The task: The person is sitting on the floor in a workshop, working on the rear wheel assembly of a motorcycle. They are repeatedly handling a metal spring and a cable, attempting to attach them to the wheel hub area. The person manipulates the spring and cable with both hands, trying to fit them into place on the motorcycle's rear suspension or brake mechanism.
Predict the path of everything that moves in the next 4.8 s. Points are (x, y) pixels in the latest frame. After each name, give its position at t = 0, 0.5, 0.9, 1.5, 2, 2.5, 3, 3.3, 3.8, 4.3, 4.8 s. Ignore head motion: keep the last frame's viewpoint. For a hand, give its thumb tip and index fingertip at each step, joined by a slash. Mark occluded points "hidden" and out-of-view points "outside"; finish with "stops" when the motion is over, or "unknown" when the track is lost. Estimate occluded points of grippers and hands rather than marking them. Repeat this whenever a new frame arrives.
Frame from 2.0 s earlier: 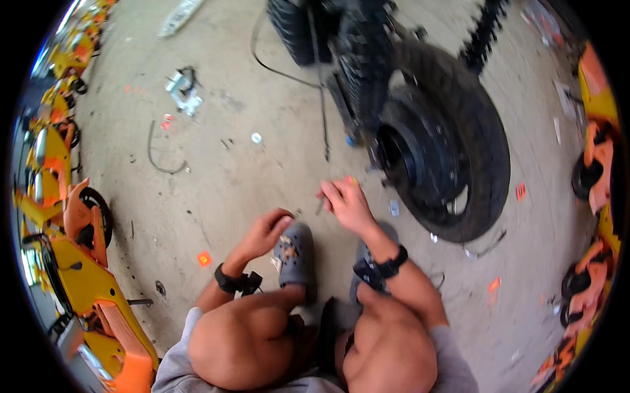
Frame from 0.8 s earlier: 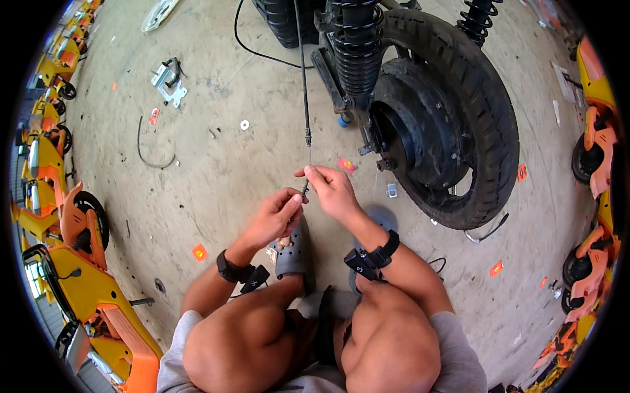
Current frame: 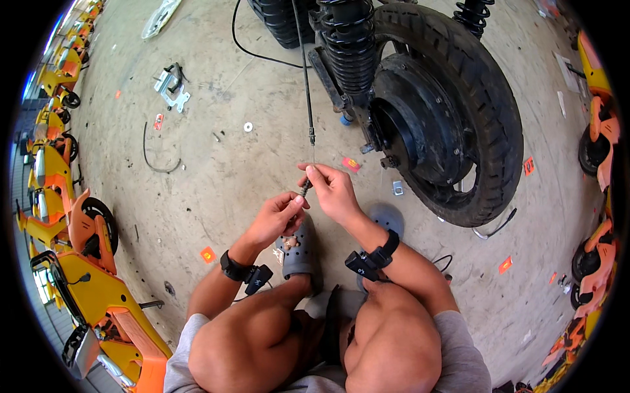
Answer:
small metal coil spring: (305, 190) (298, 186) (301, 182) (307, 175) (306, 172) (305, 179) (303, 186) (303, 184) (303, 187) (310, 189) (305, 192)
left hand: (299, 196)/(306, 209) (292, 194)/(298, 206) (305, 176)/(316, 186) (306, 183)/(306, 189) (304, 179)/(309, 187) (306, 187)/(313, 202) (297, 196)/(310, 189) (301, 208)/(306, 194) (296, 215)/(298, 194) (306, 189)/(316, 193) (297, 157)/(311, 162)
right hand: (310, 167)/(301, 171) (305, 171)/(301, 168) (309, 167)/(299, 170) (299, 147)/(297, 163) (299, 140)/(297, 154) (300, 146)/(296, 145) (301, 147)/(303, 133) (304, 144)/(296, 149) (309, 142)/(300, 150) stops

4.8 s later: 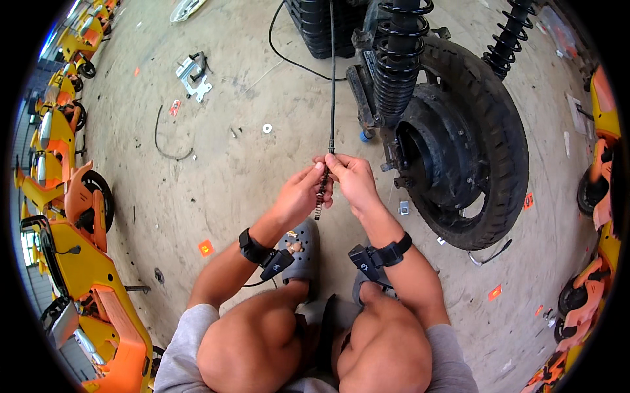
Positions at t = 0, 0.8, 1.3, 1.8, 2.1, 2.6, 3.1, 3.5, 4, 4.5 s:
small metal coil spring: (320, 199) (328, 221) (334, 222) (334, 224) (337, 208) (351, 196) (362, 184) (365, 190) (364, 186) (360, 184)
left hand: (317, 165)/(329, 172) (336, 133)/(344, 140) (347, 155)/(356, 174) (353, 157)/(355, 173) (352, 157)/(354, 173) (344, 154)/(352, 171) (343, 152)/(357, 168) stops
right hand: (329, 155)/(317, 163) (331, 172)/(322, 182) (336, 176)/(325, 186) (346, 197)/(338, 175) (349, 186)/(343, 175) (361, 185)/(350, 192) (368, 195)/(373, 185) (357, 191)/(365, 180) (353, 187)/(359, 177) (351, 182)/(358, 172)

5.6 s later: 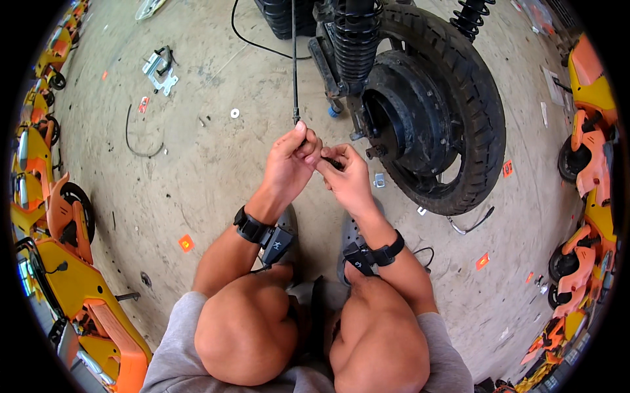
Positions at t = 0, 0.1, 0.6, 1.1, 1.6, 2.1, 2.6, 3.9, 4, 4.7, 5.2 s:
black brake cable with metal rod end: (295, 94) (292, 95) (301, 96) (299, 100) (296, 98) (299, 100) (295, 101) (309, 102) stops
small metal coil spring: (331, 162) (325, 164) (327, 162) (319, 164) (319, 165) hidden hidden (310, 136) (307, 135) (314, 138) (309, 132)
left hand: (298, 123)/(308, 142) (293, 120)/(304, 141) (303, 121)/(313, 143) (302, 121)/(311, 142) (297, 121)/(306, 139) (302, 121)/(312, 141) (297, 122)/(306, 139) (318, 143)/(331, 151) (315, 140)/(328, 148) (317, 147)/(331, 152) (317, 148)/(328, 153)
right hand: (316, 161)/(325, 158) (328, 168)/(327, 159) (332, 166)/(328, 165) (325, 164)/(326, 175) (326, 170)/(332, 188) (321, 165)/(325, 178) (319, 168)/(331, 185) (325, 167)/(328, 191) (325, 167)/(325, 191) (328, 164)/(325, 191) (333, 159)/(326, 191)

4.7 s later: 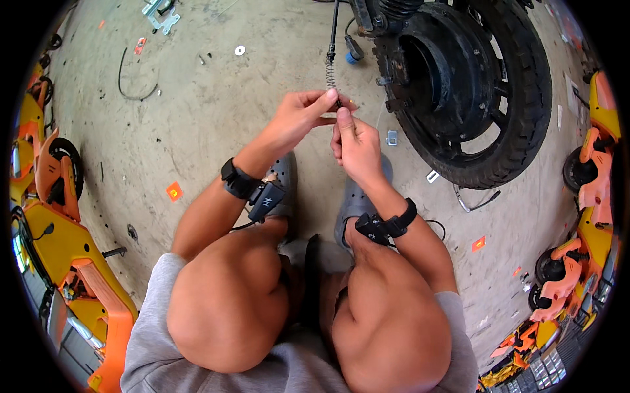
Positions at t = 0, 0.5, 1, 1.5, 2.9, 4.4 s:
black brake cable with metal rod end: (333, 39) (330, 35) (336, 37) (335, 42) (349, 46) (352, 46)
small metal coil spring: (331, 78) (326, 70) (336, 76) (333, 75) (348, 77) (352, 69)
left hand: (333, 87)/(347, 97) (333, 88)/(345, 97) (341, 96)/(354, 103) (347, 90)/(350, 100) (362, 96)/(365, 109) (372, 104)/(353, 116)
right hand: (343, 108)/(336, 139) (350, 103)/(338, 138) (353, 109)/(343, 142) (353, 106)/(347, 137) (361, 114)/(353, 135) (364, 115)/(360, 120)

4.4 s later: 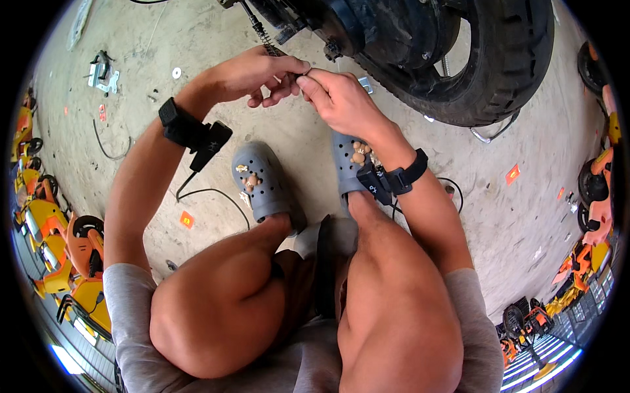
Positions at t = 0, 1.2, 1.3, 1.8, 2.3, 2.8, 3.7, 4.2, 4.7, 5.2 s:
black brake cable with metal rod end: (252, 18) (260, 33) (273, 33) (299, 48) hidden hidden hidden hidden hidden hidden
small metal coil spring: (266, 40) (251, 25) (263, 25) hidden hidden hidden hidden hidden hidden hidden
left hand: (308, 65)/(295, 88) (295, 40)/(284, 49) (301, 37)/(288, 48) (301, 33)/(295, 47) (295, 32)/(290, 48) (296, 28)/(294, 42) (292, 27)/(293, 44) (300, 37)/(291, 44) (303, 41)/(291, 47) (296, 37)/(283, 43)
right hand: (304, 82)/(308, 88) (318, 78)/(346, 56) (314, 70)/(344, 47) (321, 62)/(332, 53) (319, 62)/(328, 50) (318, 63)/(327, 54) (313, 68)/(324, 62) (318, 66)/(330, 62) (322, 63)/(336, 57) (318, 65)/(332, 56)

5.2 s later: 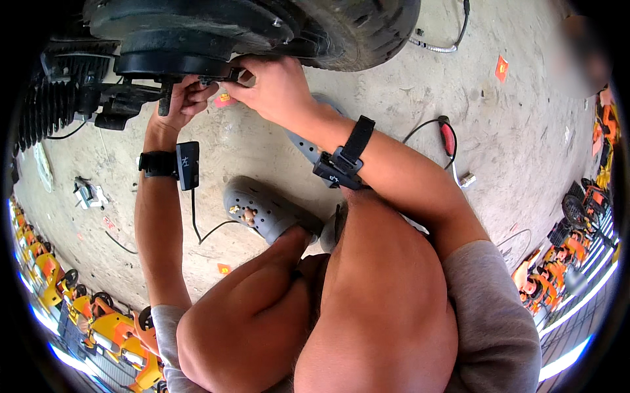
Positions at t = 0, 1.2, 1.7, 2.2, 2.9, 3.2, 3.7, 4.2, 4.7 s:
left hand: (200, 77)/(193, 90) (184, 80)/(197, 86) (190, 76)/(206, 84) (192, 71)/(222, 62) (216, 68)/(240, 79) (217, 69)/(232, 85) (228, 74)/(231, 89) (206, 68)/(236, 73) (201, 67)/(233, 59)
right hand: (228, 91)/(237, 73) (229, 96)/(235, 64) (233, 97)/(240, 73) (224, 96)/(233, 72) (225, 94)/(240, 86) (223, 106)/(247, 85) (242, 82)/(250, 95) (234, 96)/(240, 74) (233, 92)/(238, 76)

